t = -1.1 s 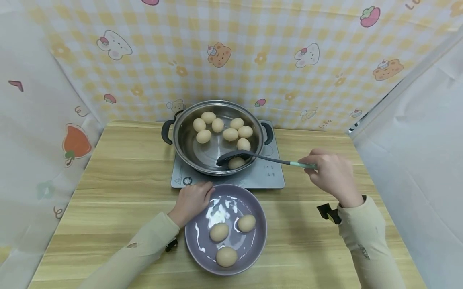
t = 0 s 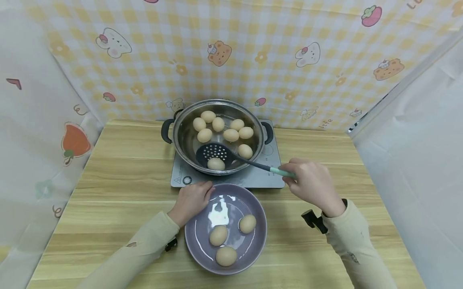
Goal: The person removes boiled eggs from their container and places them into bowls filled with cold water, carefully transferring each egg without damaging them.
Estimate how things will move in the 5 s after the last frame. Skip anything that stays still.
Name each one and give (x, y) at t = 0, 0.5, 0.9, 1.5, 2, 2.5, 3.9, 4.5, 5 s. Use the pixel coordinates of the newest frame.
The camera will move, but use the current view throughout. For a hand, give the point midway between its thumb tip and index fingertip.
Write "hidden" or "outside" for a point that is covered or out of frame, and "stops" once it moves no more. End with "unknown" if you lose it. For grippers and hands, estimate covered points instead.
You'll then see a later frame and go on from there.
gray slotted spoon with mint handle band: (242, 159) (240, 165) (239, 166) (249, 169) (264, 188) (268, 213) (265, 211) (264, 203) (274, 161)
light brown egg: (216, 165) (209, 163) (210, 161) (220, 163) (234, 179) (238, 212) (239, 218) (227, 217) (227, 217)
right hand: (281, 175) (272, 179) (270, 180) (286, 186) (309, 214) (318, 238) (309, 233) (313, 228) (319, 191)

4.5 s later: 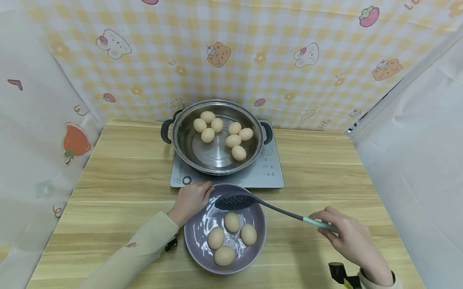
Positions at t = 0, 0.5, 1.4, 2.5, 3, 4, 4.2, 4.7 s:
gray slotted spoon with mint handle band: (263, 203) (273, 161) (258, 152) (248, 162) (245, 165) (241, 166) (241, 166) (249, 167)
light brown egg: (239, 153) (239, 153) (239, 153) (225, 165) (219, 164) (208, 161) (214, 162) (233, 153)
right hand: (312, 228) (317, 190) (298, 173) (285, 182) (283, 184) (276, 184) (276, 184) (285, 185)

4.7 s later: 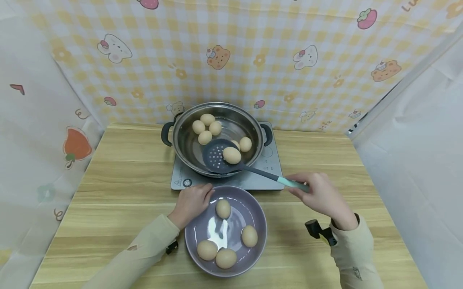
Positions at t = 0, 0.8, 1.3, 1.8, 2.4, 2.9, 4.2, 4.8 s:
gray slotted spoon with mint handle band: (249, 169) (264, 186) (263, 204) (261, 213) (258, 216) (255, 219) (255, 180) (247, 153)
light brown egg: (231, 155) (245, 172) (241, 196) (233, 216) (231, 226) (231, 231) (231, 235) (231, 235)
right hand: (285, 186) (312, 208) (314, 225) (311, 230) (305, 232) (303, 234) (308, 206) (287, 181)

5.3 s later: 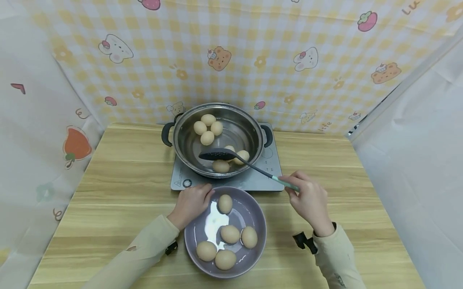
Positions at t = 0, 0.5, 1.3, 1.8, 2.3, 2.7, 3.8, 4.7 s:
gray slotted spoon with mint handle band: (243, 161) (242, 167) (244, 167) (245, 169) (245, 171) (251, 174) (266, 201) (267, 210)
light brown egg: (221, 166) (219, 168) (218, 167) (215, 165) (216, 163) (220, 165) (235, 203) (239, 216)
right hand: (282, 184) (281, 189) (279, 189) (278, 190) (279, 191) (287, 195) (317, 228) (316, 232)

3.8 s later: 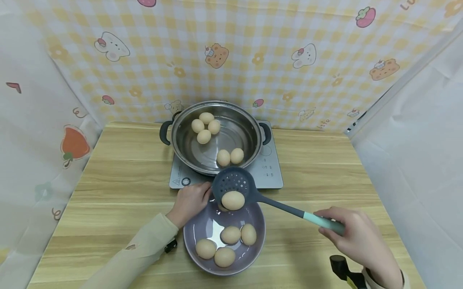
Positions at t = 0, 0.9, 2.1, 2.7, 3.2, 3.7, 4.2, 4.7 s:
gray slotted spoon with mint handle band: (264, 199) (265, 208) (263, 207) (265, 208) (267, 199) (262, 163) (258, 148) (256, 155)
light brown egg: (233, 201) (237, 214) stops
right hand: (315, 225) (314, 229) (311, 228) (314, 227) (320, 222) (315, 193) (302, 171) (300, 173)

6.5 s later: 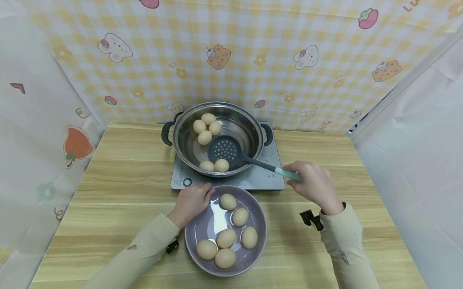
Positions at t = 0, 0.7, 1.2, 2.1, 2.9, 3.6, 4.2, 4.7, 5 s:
gray slotted spoon with mint handle band: (250, 161) (248, 160) (250, 161) (252, 160) (260, 164) (266, 188) (265, 204) (261, 210) (259, 208)
light brown egg: (221, 165) (219, 166) (222, 166) (220, 155) (227, 155) (231, 180) (240, 204) (235, 214) (232, 214)
right hand: (283, 177) (283, 168) (289, 167) (287, 168) (303, 179) (316, 208) (317, 227) (309, 229) (305, 227)

